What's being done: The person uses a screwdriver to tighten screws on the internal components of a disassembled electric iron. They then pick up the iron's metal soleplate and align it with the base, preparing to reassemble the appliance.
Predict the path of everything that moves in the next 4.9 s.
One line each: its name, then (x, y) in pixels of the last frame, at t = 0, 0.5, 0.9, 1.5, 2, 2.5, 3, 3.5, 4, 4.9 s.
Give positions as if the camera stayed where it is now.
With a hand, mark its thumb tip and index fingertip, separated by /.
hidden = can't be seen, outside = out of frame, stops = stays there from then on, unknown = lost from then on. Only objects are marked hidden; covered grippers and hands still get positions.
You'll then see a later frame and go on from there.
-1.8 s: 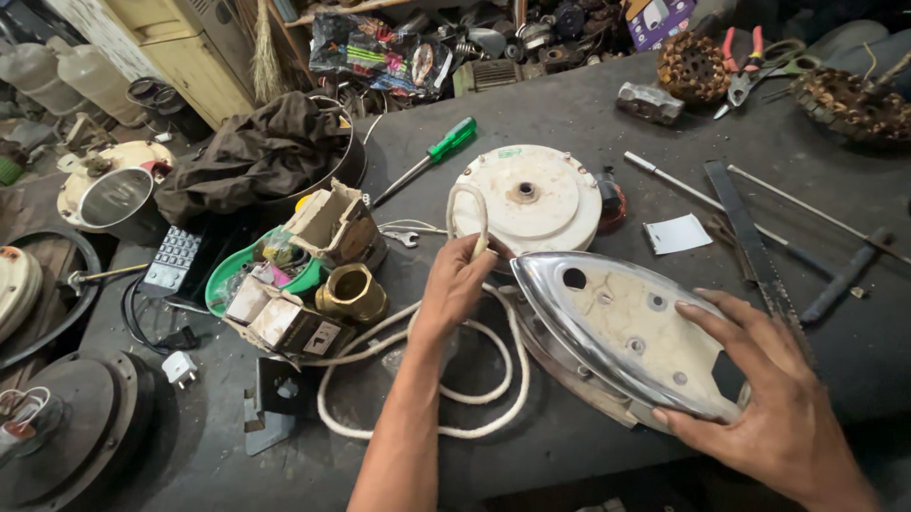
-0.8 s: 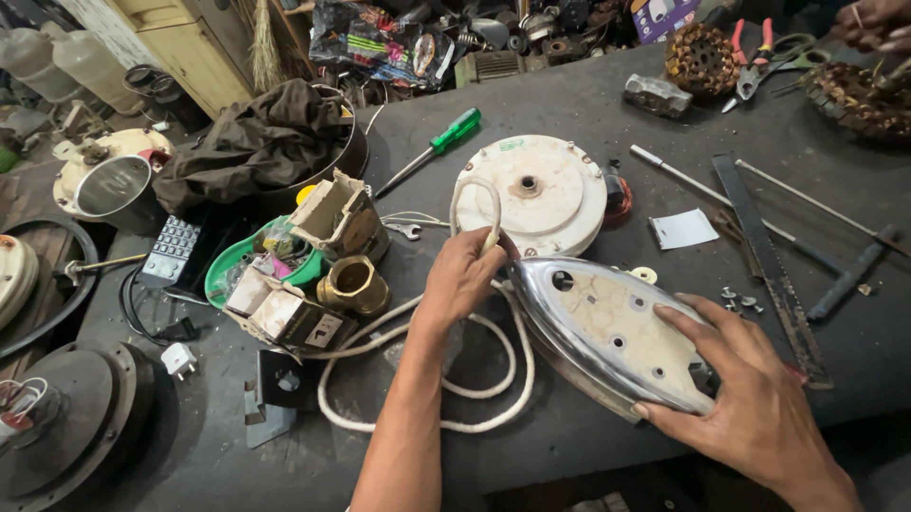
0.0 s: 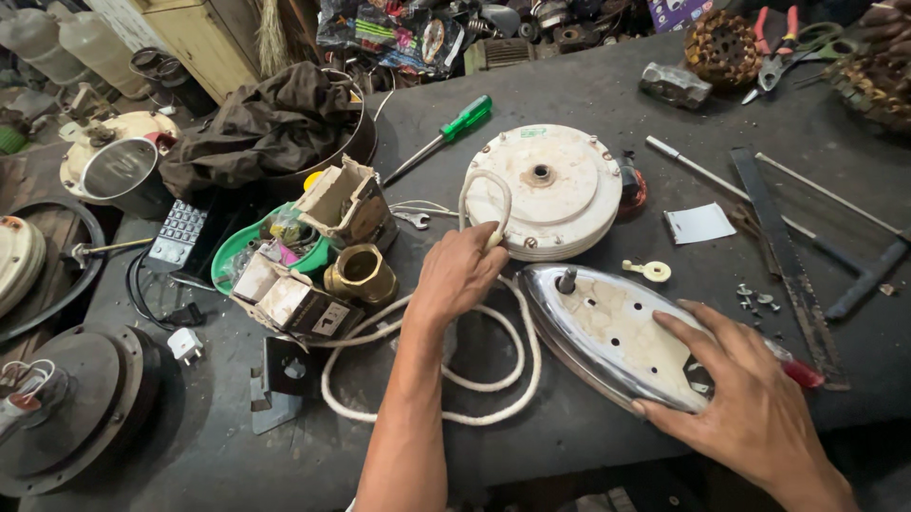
white braided power cord: (497, 236) (495, 241) (497, 250) (502, 260) (496, 265) (499, 266) (506, 263) stops
left hand: (502, 245)/(496, 246) (498, 247)/(489, 246) (524, 260)/(496, 262) (518, 271)/(510, 254) (505, 279)/(512, 260) (522, 280)/(520, 257) (538, 289)/(530, 260) (541, 289)/(528, 260) (539, 292)/(525, 254) (538, 292)/(520, 262)
right hand: (640, 409)/(667, 317) (640, 415)/(663, 321) (653, 429)/(692, 307) (661, 434)/(698, 315) (676, 443)/(691, 323) (676, 440)/(698, 319) (674, 433)/(702, 315) (675, 445)/(695, 317) (682, 459)/(691, 335) (676, 445)/(695, 322)

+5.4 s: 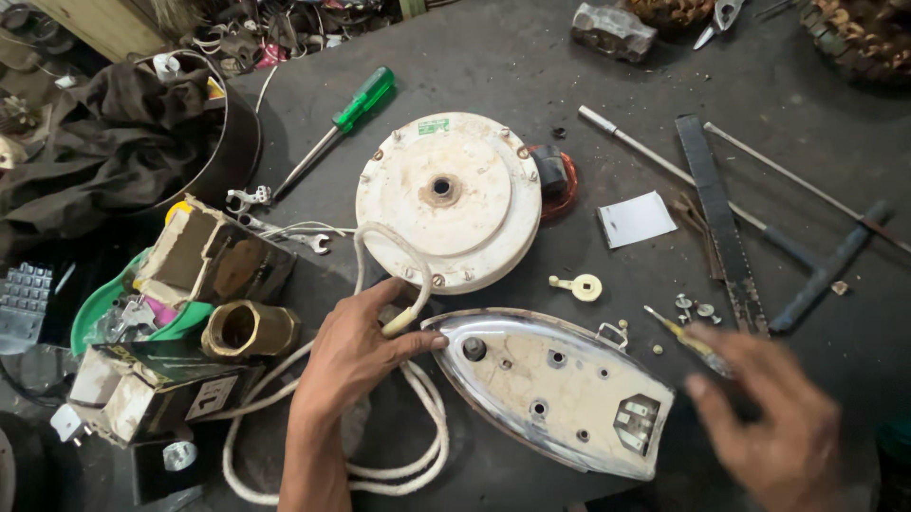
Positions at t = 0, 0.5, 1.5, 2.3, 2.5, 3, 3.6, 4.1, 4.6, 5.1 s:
chrome iron cover shell: (552, 391) (551, 394) (532, 390) stops
white braided power cord: (403, 320) (402, 322) (409, 323) (412, 320) (411, 321) (409, 322) (412, 320) (418, 320) (423, 328) (425, 326)
left hand: (445, 344)/(417, 302) (444, 348)/(416, 300) (445, 355)/(417, 300) (447, 352)/(419, 299) (446, 354)/(420, 297) (444, 352)/(419, 297) (446, 354)/(423, 299) (442, 367)/(444, 304) (446, 390)/(455, 300) (446, 385)/(451, 299)
right hand: (687, 382)/(697, 329) (679, 322)/(684, 300) (569, 440)/(554, 410) (563, 441)/(553, 413) (559, 437)/(553, 412) (557, 439)/(547, 415) (561, 438)/(553, 414) (554, 432)/(552, 407) (551, 441)/(536, 410) (552, 442)/(535, 410)

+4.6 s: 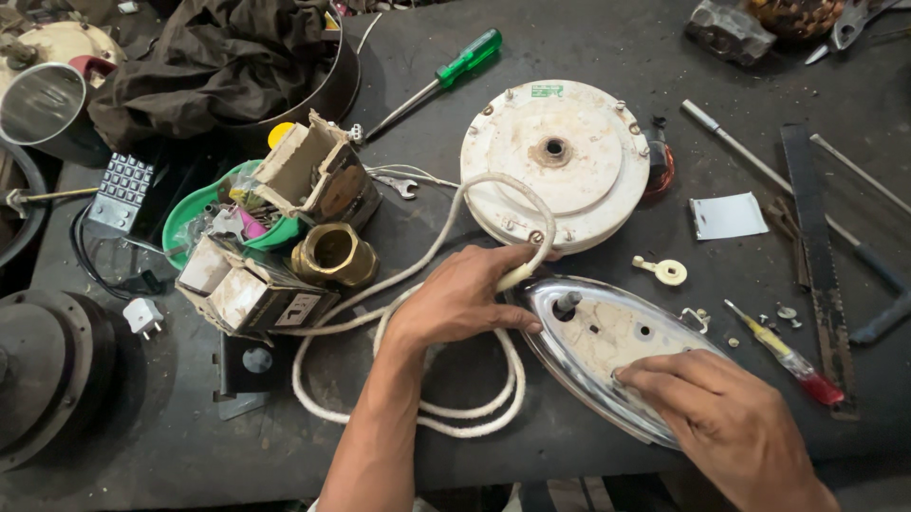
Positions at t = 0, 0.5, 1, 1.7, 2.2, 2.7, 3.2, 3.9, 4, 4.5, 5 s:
white braided power cord: (518, 274) (519, 274) (518, 275) (527, 277) (530, 279) stops
left hand: (536, 336)/(552, 254) (536, 332)/(546, 253) (538, 329)/(546, 255) (542, 342)/(558, 252) (549, 344)/(562, 248) stops
right hand: (632, 400)/(619, 370) (633, 401)/(620, 369) (635, 392)/(626, 368) (635, 393)/(621, 368) (636, 390)/(621, 365) (637, 396)/(611, 365) (626, 396)/(626, 370) (619, 392)/(616, 353) stops

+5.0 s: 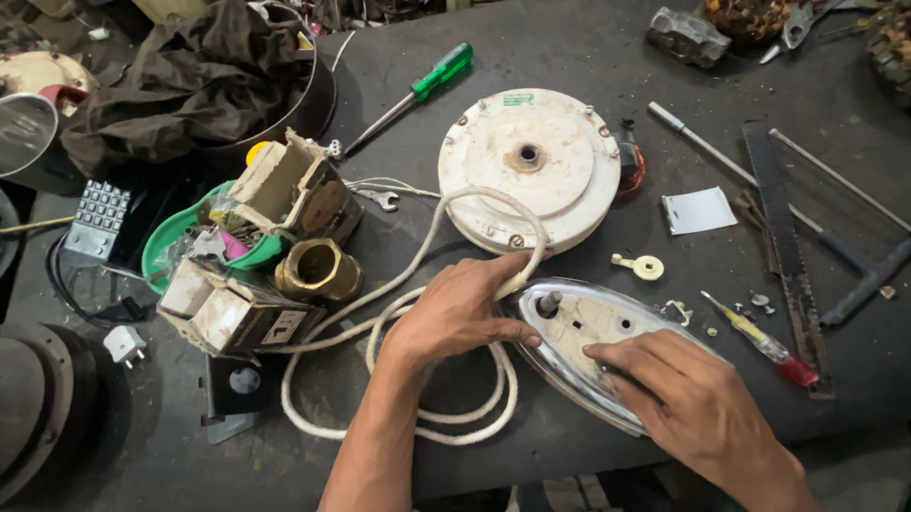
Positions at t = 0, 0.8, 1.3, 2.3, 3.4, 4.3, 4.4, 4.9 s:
chrome iron cover shell: (602, 347) (606, 344) (625, 351) (617, 354) stops
right hand: (601, 385)/(595, 347) (613, 374)/(621, 338) (773, 318)/(756, 289) (654, 332)/(647, 310) (649, 340)/(630, 319) (645, 344)/(620, 316) (638, 343)/(622, 319) (620, 338)/(637, 320)

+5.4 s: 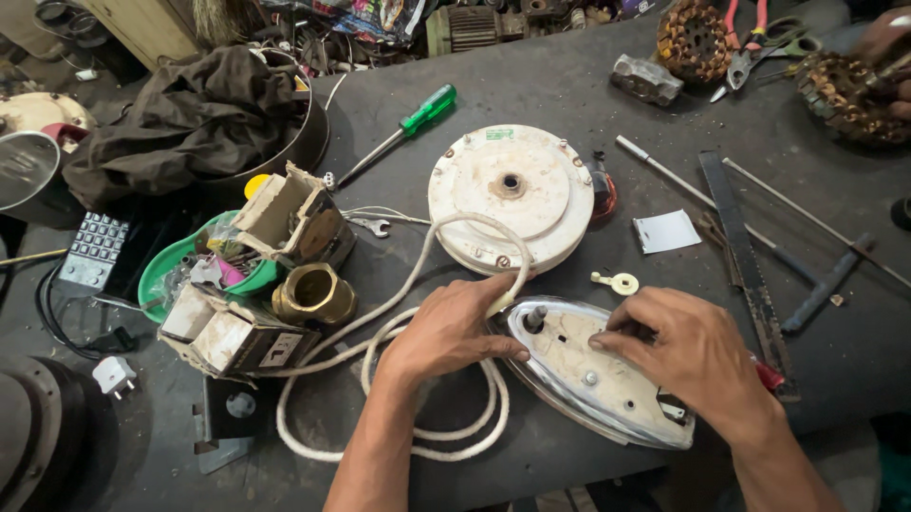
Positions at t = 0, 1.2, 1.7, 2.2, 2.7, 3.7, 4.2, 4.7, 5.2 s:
red and yellow tester screwdriver: (764, 371) (764, 371) (764, 371) (764, 371) (764, 371) (764, 371) (764, 371) (755, 354) (748, 341)
right hand: (591, 344)/(617, 323) (603, 348)/(601, 313) (604, 347)/(602, 317) (606, 347)/(602, 311) (605, 346)/(604, 312) (602, 342)/(605, 311) (604, 341)/(607, 314) (647, 309)/(657, 284) (738, 354)/(755, 329)

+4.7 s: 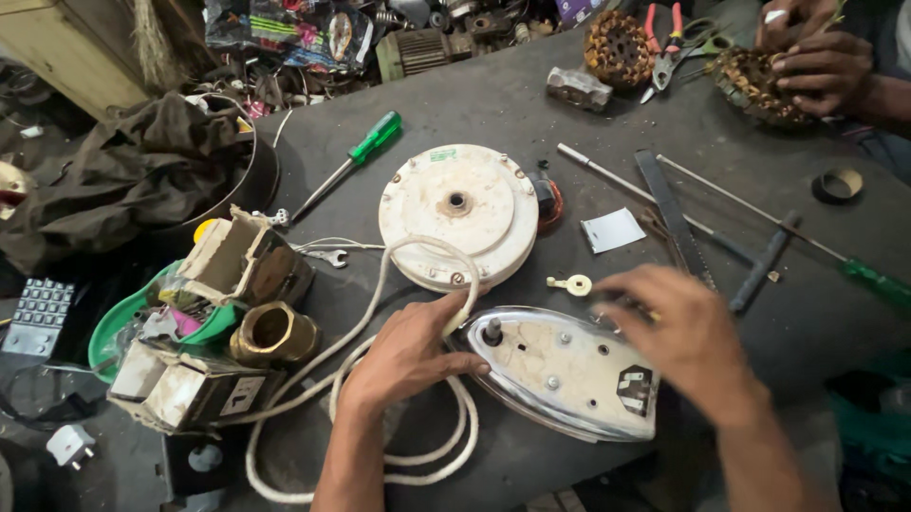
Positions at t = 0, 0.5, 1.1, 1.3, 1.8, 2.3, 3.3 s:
red and yellow tester screwdriver: (697, 346) (692, 335) (733, 317) (732, 323) (741, 337) (714, 337) (713, 309)
left hand: (482, 374)/(476, 290) (481, 371)/(475, 290) (488, 360)/(486, 293) (484, 354)/(482, 295) (483, 344)/(482, 297) (483, 339)/(483, 298) (481, 332)/(477, 291)
right hand: (597, 315)/(604, 289) (692, 348)/(704, 322) (729, 335)/(729, 315) (722, 332)/(719, 316) (711, 345)/(716, 330) (693, 339)/(695, 325) (692, 329)/(687, 306)

